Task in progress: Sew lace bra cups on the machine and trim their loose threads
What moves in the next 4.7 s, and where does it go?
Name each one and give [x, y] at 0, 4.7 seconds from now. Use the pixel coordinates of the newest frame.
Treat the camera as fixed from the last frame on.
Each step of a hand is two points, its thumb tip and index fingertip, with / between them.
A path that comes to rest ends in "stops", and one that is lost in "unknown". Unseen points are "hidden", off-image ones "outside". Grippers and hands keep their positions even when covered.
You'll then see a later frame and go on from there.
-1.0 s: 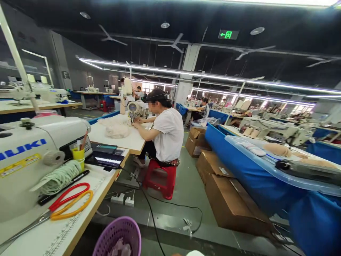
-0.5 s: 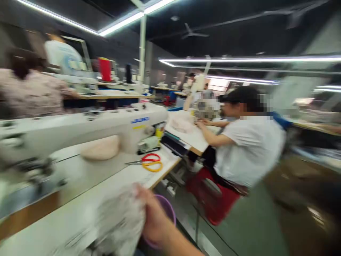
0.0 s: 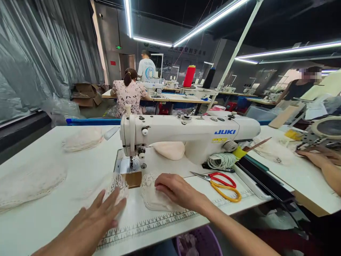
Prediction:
white lace bra cup piece: [157, 195] [157, 187]
right hand: [156, 188]/[155, 191] [220, 155]/[215, 158]

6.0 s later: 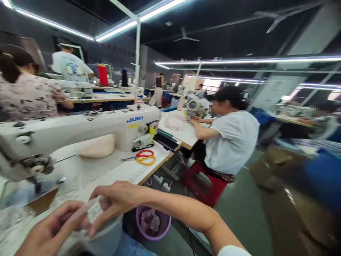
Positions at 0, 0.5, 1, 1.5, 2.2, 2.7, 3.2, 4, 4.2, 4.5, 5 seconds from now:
sheer mesh cup lining: [96, 231] [118, 234] [108, 251] outside [17, 243] hidden hidden hidden hidden [5, 230] [5, 230]
sheer mesh cup lining: hidden hidden hidden hidden hidden hidden [98, 150] [100, 147] [102, 146] [130, 169] [114, 210]
right hand: [94, 233]/[93, 210] [96, 221]/[98, 214] [79, 225]/[88, 223] outside [24, 205]/[38, 206] [93, 152]/[94, 150] [101, 145]/[101, 148] [107, 143]/[104, 146] [122, 146]/[114, 148] [140, 155]/[133, 158] [121, 216]/[123, 215]

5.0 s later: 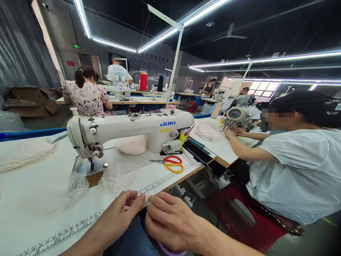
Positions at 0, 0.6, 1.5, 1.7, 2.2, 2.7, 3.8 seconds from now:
white lace bra cup piece: [76, 187] [76, 187] [76, 187] [76, 187] [76, 187] hidden [82, 192]
sheer mesh cup lining: [63, 198] [63, 198] [63, 198] [63, 198] [63, 198] hidden [77, 213]
sheer mesh cup lining: [144, 212] [144, 231] outside outside [120, 183] [130, 176] [149, 168]
right hand: [149, 220]/[150, 219] outside outside/[113, 240] [110, 230]/[119, 237] [127, 166]/[129, 171] [137, 161]/[138, 162] [93, 180]/[87, 184]

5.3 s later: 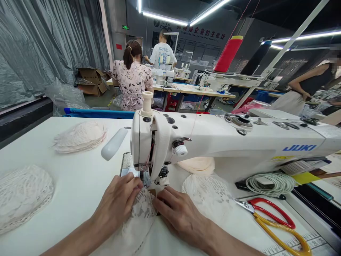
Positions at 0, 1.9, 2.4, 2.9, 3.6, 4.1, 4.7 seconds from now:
white lace bra cup piece: [140, 213] [132, 199] [132, 194] [132, 175] [133, 171] [132, 179] [133, 180]
sheer mesh cup lining: [131, 229] [123, 205] [122, 199] [111, 183] [113, 177] [111, 183] [111, 181]
left hand: [138, 184]/[140, 194] [133, 180]/[139, 185] unknown
right hand: [161, 204]/[155, 209] [145, 218]/[145, 198] [142, 223]/[143, 197] [141, 222]/[144, 199] [144, 192]/[144, 196] [150, 198]/[146, 198] [149, 200]/[146, 196]

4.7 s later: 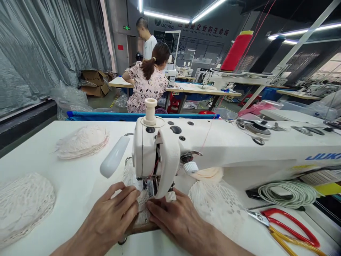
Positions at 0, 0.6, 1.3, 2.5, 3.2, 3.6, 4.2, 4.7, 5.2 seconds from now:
sheer mesh cup lining: [113, 186] [111, 189] [112, 190] [113, 197] [116, 188] [114, 191] [111, 193] stops
left hand: [134, 203]/[141, 206] [136, 207]/[146, 204] [137, 213]/[147, 204] [145, 221]/[149, 208] [149, 219]/[147, 204] [140, 214]/[145, 219] [146, 217]/[147, 214] [145, 216]/[147, 214] [146, 220]/[151, 211]
right hand: [153, 212]/[150, 207] [155, 209]/[153, 207] [156, 209]/[150, 206] [146, 219]/[148, 209] [149, 217]/[157, 209] [145, 235]/[150, 211] [153, 216]/[149, 213] [148, 225]/[149, 217] [147, 227]/[151, 215]

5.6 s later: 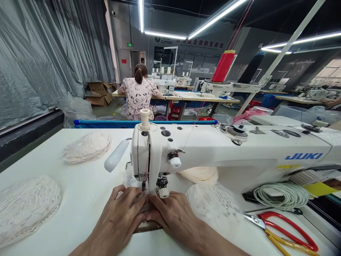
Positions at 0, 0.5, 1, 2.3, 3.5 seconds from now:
white lace bra cup piece: [132, 181] [132, 180] [132, 180] [144, 219] [139, 196]
sheer mesh cup lining: [111, 189] [112, 189] [112, 189] [142, 249] [133, 221]
left hand: [142, 204]/[152, 196] [142, 205]/[150, 196] [143, 210]/[148, 203] [136, 207]/[129, 224] [137, 205]/[145, 205]
right hand: [144, 213]/[151, 204] [145, 213]/[150, 201] [146, 213]/[152, 206] [153, 209]/[156, 211] [147, 219]/[150, 210]

